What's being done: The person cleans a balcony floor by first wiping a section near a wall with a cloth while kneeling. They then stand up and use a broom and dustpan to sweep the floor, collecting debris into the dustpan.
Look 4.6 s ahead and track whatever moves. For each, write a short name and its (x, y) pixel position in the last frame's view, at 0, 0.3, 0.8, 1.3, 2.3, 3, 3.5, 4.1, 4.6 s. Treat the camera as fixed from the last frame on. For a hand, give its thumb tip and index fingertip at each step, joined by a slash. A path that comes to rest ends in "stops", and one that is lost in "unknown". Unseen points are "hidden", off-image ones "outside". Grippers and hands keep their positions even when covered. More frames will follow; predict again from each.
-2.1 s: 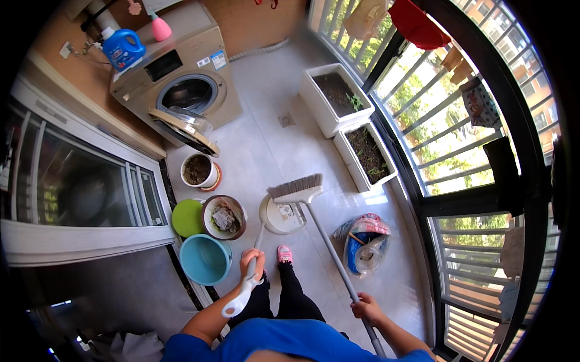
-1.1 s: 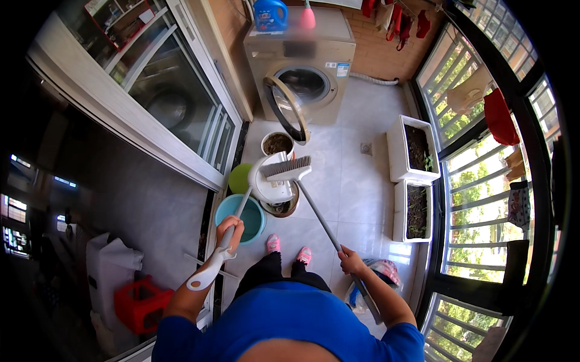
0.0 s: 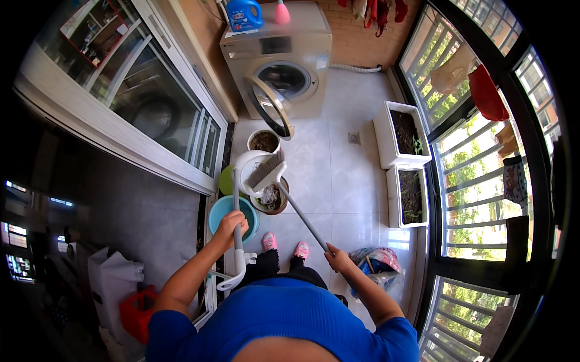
grey and white broom: (303, 217) (313, 220) (303, 219) (303, 223) (344, 246) (373, 336) outside outside outside
white long-handled dustpan: (249, 172) (238, 175) (256, 184) (249, 180) (275, 223) (337, 305) (360, 361) outside outside
left hand: (245, 225)/(239, 228) (242, 226)/(235, 228) (259, 225)/(255, 227) (255, 223)/(250, 225) (215, 201)/(213, 205) (340, 286)/(340, 285) (359, 344)/(360, 343) outside outside
right hand: (327, 254)/(328, 246) (334, 258)/(336, 248) (324, 258)/(327, 247) (326, 260)/(328, 249) (333, 256)/(330, 259) (362, 338)/(370, 340) outside outside outside

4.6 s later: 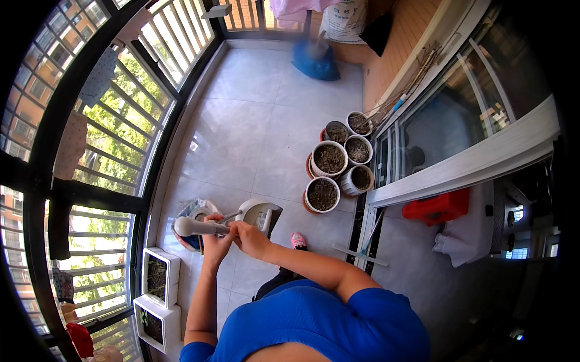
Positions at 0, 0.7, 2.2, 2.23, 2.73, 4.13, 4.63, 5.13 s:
grey and white broom: (225, 230) (253, 235) (299, 130) (300, 129) (291, 162) (245, 135) (269, 145) (250, 157)
white long-handled dustpan: (256, 215) (226, 233) (221, 170) (223, 168) (225, 160) (224, 181) (221, 183) (229, 184)
left hand: (234, 228)/(221, 218) (246, 253)/(244, 245) (224, 191)/(223, 197) (225, 192)/(224, 197) (231, 185)/(230, 189) (235, 208)/(235, 212) (234, 214)/(234, 217) (240, 217)/(240, 220)
right hand: (233, 234)/(230, 227) (247, 231)/(247, 237) (299, 140)/(300, 138) (299, 140)/(300, 138) (291, 173)/(294, 172) (267, 139)/(265, 137) (298, 145)/(294, 143) (269, 161)/(272, 160)

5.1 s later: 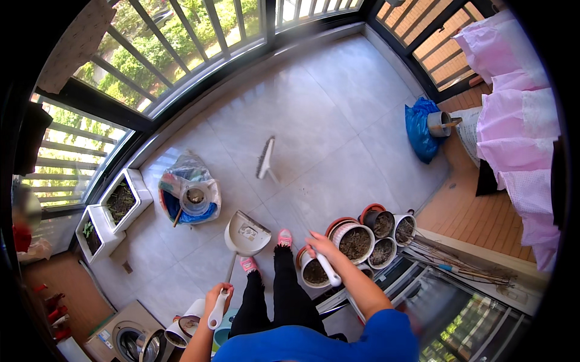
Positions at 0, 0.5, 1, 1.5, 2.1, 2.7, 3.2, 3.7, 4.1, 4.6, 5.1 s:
grey and white broom: (292, 210) (314, 224) (345, 204) (297, 237) (306, 221) (194, 303) (183, 340) (183, 353) (187, 351) (194, 342) (194, 345)
white long-handled dustpan: (246, 235) (256, 223) (279, 197) (276, 196) (242, 238) outside outside outside outside outside outside
left hand: (232, 289)/(230, 289) (239, 266)/(236, 266) (274, 235)/(269, 234) (274, 217)/(268, 216) (225, 294)/(223, 299) outside outside outside outside outside outside
right hand: (307, 241)/(309, 231) (330, 253)/(328, 248) (350, 240)/(355, 227) (308, 278)/(313, 266) (339, 263)/(337, 264) (244, 322)/(245, 316) (213, 342)/(203, 332) (206, 349)/(196, 342) (210, 344)/(201, 339) (216, 336)/(207, 331) (215, 339)/(205, 335)

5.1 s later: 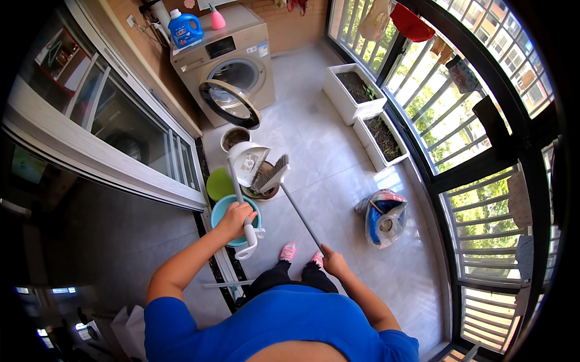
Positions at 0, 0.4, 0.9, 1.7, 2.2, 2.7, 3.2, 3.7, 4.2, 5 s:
grey and white broom: (301, 217) (295, 213) (295, 213) (312, 219) (378, 275) (449, 312) (468, 299) (485, 286) (461, 277) (445, 257)
white long-handled dustpan: (246, 163) (237, 163) (233, 157) (236, 162) (330, 218) (427, 272) (456, 295) (468, 292) (454, 260) (439, 247)
left hand: (257, 216)/(249, 218) (253, 209)/(246, 213) (245, 203)/(238, 206) (235, 187)/(227, 192) (308, 194)/(303, 189) (436, 250)/(437, 247) (469, 291)/(478, 283) (486, 295)/(489, 284) (451, 270)/(455, 259) (368, 278)/(362, 275)
right hand: (324, 257)/(322, 243) (320, 257)/(317, 242) (320, 258)/(318, 243) (331, 261)/(333, 247) (388, 277)/(382, 272) (448, 312)/(453, 307) (468, 297)/(472, 294) (479, 286)/(486, 282) (469, 275)/(475, 272) (449, 254)/(454, 251)

